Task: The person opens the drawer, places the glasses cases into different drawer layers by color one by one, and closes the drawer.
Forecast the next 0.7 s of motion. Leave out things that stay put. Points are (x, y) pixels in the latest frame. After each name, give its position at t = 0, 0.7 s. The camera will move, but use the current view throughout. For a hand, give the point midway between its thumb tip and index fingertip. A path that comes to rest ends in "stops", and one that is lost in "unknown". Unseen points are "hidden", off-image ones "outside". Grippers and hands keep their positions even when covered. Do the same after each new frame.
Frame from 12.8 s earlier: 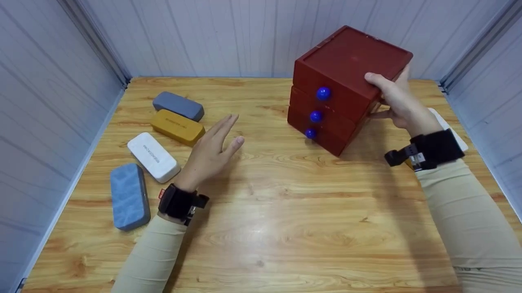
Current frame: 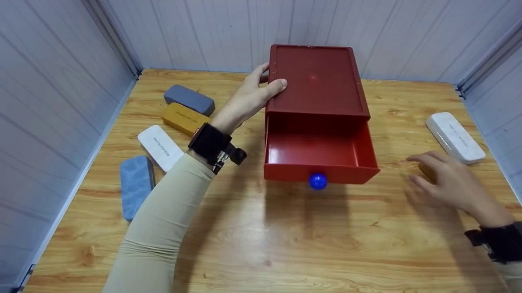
right hand: (406, 168) (441, 174)

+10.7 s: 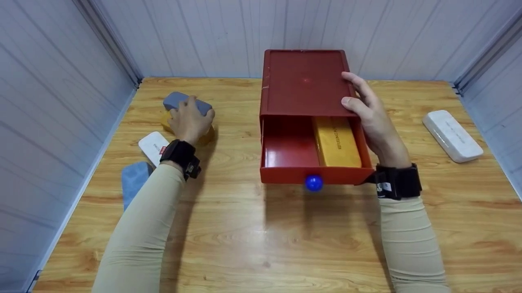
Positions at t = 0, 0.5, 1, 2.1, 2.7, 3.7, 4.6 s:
yellow glasses case: (187, 126) (187, 126) (187, 127) (211, 138) (226, 140) (227, 141) (226, 129)
left hand: (201, 101) (193, 109) (195, 116) (222, 138) (234, 141) (224, 146) (222, 133)

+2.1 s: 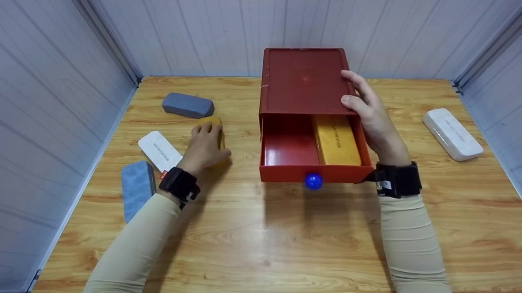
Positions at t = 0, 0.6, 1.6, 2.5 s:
yellow glasses case: (210, 137) (226, 138) (227, 139) (225, 128)
left hand: (222, 137) (233, 140) (224, 145) (221, 132)

